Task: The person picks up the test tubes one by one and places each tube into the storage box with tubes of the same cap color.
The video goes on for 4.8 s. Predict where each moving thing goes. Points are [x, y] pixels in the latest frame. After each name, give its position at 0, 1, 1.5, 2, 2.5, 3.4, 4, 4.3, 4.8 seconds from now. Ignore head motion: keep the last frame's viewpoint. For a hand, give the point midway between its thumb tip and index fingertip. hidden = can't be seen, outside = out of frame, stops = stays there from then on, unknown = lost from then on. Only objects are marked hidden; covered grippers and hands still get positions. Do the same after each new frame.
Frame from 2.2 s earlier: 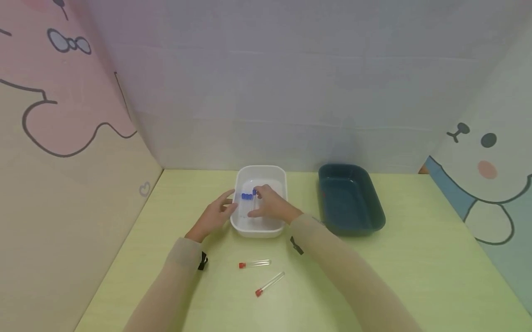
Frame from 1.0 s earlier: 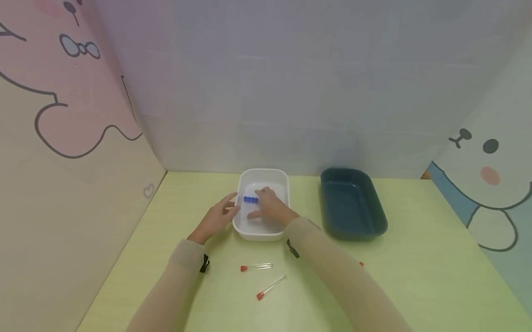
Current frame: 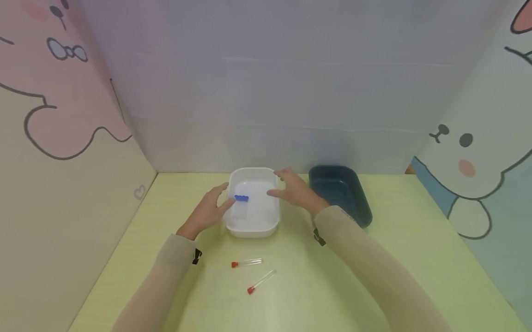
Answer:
red-capped test tube: [247, 263] [247, 263] [247, 263] [247, 263] [247, 263] [250, 263] [271, 253] [287, 247] [304, 260]
left hand: [229, 191] [250, 213] [256, 229] [250, 248] [242, 256] [243, 265] [262, 253] [277, 245] [297, 254]
right hand: [270, 182] [325, 182] [345, 185] [357, 189] [363, 190] stops

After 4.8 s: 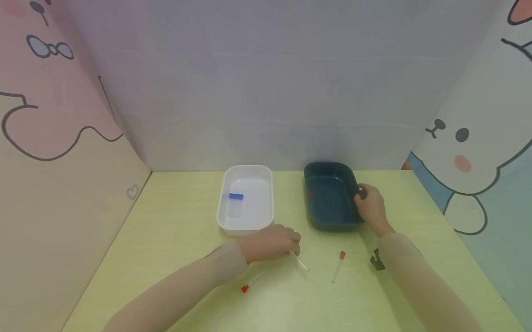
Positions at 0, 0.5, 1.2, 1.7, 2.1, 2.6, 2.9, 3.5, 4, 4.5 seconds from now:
red-capped test tube: [297, 259] [303, 265] [300, 263] [301, 261] [302, 262] [306, 258] [313, 242] [315, 199] [321, 190] [325, 189]
left hand: [290, 253] [297, 257] [301, 245] [298, 262] [301, 267] [307, 263] [313, 247] [317, 202] [323, 192] [327, 193]

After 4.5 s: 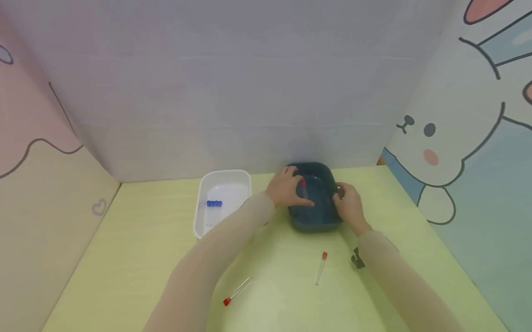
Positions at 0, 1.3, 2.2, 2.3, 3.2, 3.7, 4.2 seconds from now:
red-capped test tube: [304, 190] [297, 197] hidden hidden [295, 203] stops
left hand: [306, 194] [299, 204] [314, 195] [316, 197] [326, 240] [324, 264] [322, 271]

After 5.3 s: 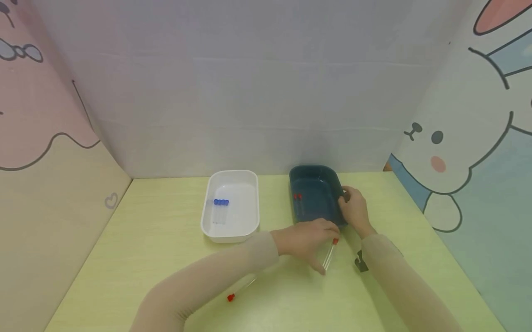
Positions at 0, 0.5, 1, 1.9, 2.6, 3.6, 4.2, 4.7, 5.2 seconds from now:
red-capped test tube: [330, 255] [329, 231] [324, 207] [312, 198] [309, 199] hidden [306, 206] stops
left hand: [330, 258] [330, 231] [325, 208] [313, 200] [310, 203] [314, 195] [314, 194] [295, 206] [250, 222]

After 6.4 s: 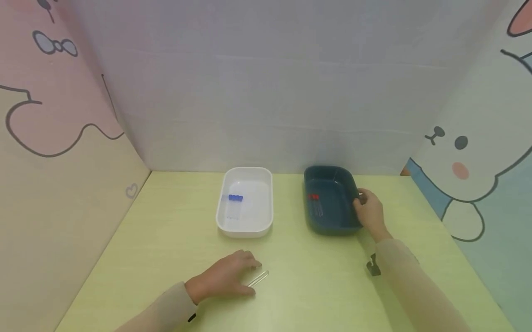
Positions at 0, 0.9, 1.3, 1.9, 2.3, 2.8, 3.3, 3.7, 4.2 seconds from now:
red-capped test tube: [255, 282] [274, 272] [289, 269] [290, 264] [290, 263] [290, 263] [297, 262] [307, 252] [324, 217]
left hand: [255, 280] [272, 269] [288, 268] [289, 260] [286, 259] [289, 271] [297, 265] [309, 253] [326, 219]

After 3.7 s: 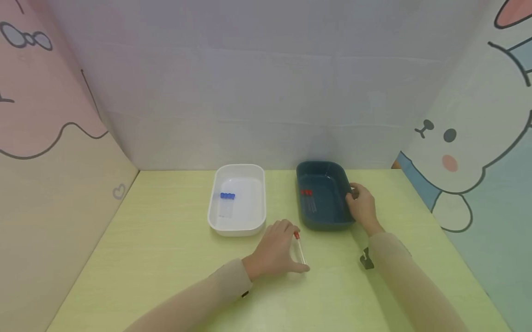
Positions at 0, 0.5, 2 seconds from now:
red-capped test tube: [300, 249] [317, 214] [318, 195]
left hand: [302, 250] [319, 215] [319, 200]

